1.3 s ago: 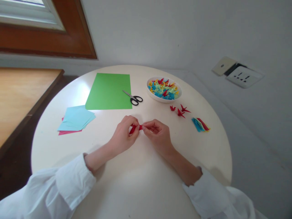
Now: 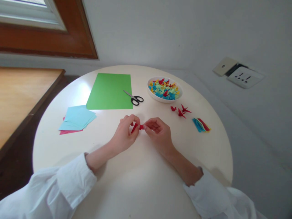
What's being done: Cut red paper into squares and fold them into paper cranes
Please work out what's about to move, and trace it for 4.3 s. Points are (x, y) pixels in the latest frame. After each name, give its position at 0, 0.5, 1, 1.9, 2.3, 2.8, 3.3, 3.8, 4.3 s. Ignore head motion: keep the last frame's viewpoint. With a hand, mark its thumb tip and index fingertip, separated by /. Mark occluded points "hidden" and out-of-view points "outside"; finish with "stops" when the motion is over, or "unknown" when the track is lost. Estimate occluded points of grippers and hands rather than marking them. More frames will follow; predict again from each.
left hand: (136, 127)/(139, 126) (135, 126)/(138, 126) (137, 127)/(140, 127) (138, 128)/(140, 124) (140, 128)/(140, 122) (143, 128)/(141, 121) (144, 127)/(139, 120) (144, 125)/(136, 118) (145, 128)/(137, 119)
right hand: (143, 126)/(146, 125) (144, 125)/(145, 121) (145, 124)/(145, 122) (145, 125)/(145, 118) (144, 125)/(144, 117) (146, 124)/(146, 116) (146, 124)/(145, 116) (146, 124)/(144, 120) (148, 124)/(146, 125)

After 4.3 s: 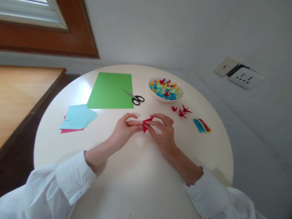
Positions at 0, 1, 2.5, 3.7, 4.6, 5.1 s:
left hand: (145, 127)/(137, 118) (143, 124)/(137, 119) (142, 129)/(141, 121) (145, 123)/(142, 125) (145, 124)/(143, 127) (143, 124)/(142, 128)

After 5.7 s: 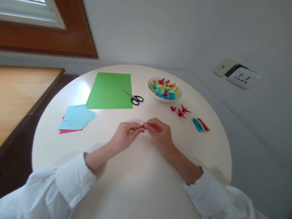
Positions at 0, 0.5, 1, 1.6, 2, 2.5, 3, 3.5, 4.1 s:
left hand: (144, 129)/(145, 133) (143, 128)/(144, 133) (145, 125)/(143, 119) (142, 123)/(141, 125) (142, 126)/(143, 127) (143, 125)/(142, 127) (143, 126)/(143, 128) (143, 126)/(141, 128) (144, 127)/(140, 127)

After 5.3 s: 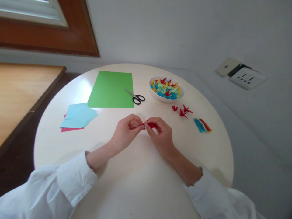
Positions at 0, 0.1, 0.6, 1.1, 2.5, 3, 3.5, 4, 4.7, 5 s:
left hand: (146, 127)/(141, 125) (145, 126)/(141, 125) (143, 126)/(140, 126) (143, 126)/(143, 120) (142, 124)/(142, 126) (141, 125)/(140, 125) (141, 126)/(140, 126) (143, 125)/(138, 128) (141, 125)/(138, 125) (140, 125)/(138, 124)

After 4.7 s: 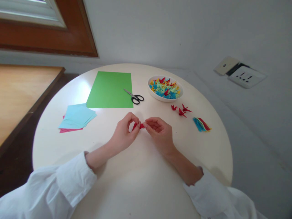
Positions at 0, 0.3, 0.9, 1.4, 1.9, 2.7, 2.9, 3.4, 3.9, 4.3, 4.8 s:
partly folded red paper crane: (141, 126) (141, 125) (143, 123) (142, 124) (144, 122) (144, 119) (143, 119) (142, 117) (144, 122) (146, 123) (147, 124)
left hand: (140, 125)/(137, 125) (139, 125)/(137, 124) (139, 123)/(137, 122) (139, 125)/(138, 124) (142, 128)/(141, 126) (145, 125)/(139, 122) (144, 125)/(139, 121) (145, 124)/(138, 120) (142, 129)/(139, 122) (142, 131)/(141, 124) (143, 129)/(144, 123)
right hand: (144, 124)/(145, 122) (145, 124)/(145, 122) (146, 123)/(148, 121) (146, 124)/(146, 122) (147, 124)/(146, 123) (145, 124)/(140, 124) (145, 125)/(140, 124) (146, 125)/(138, 122) (146, 122)/(148, 119) stops

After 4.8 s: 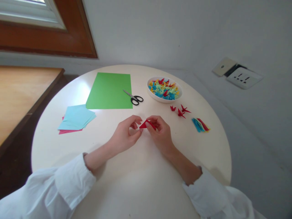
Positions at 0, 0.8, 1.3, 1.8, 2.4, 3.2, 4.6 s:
right hand: (146, 123)/(147, 120) (143, 128)/(147, 126) stops

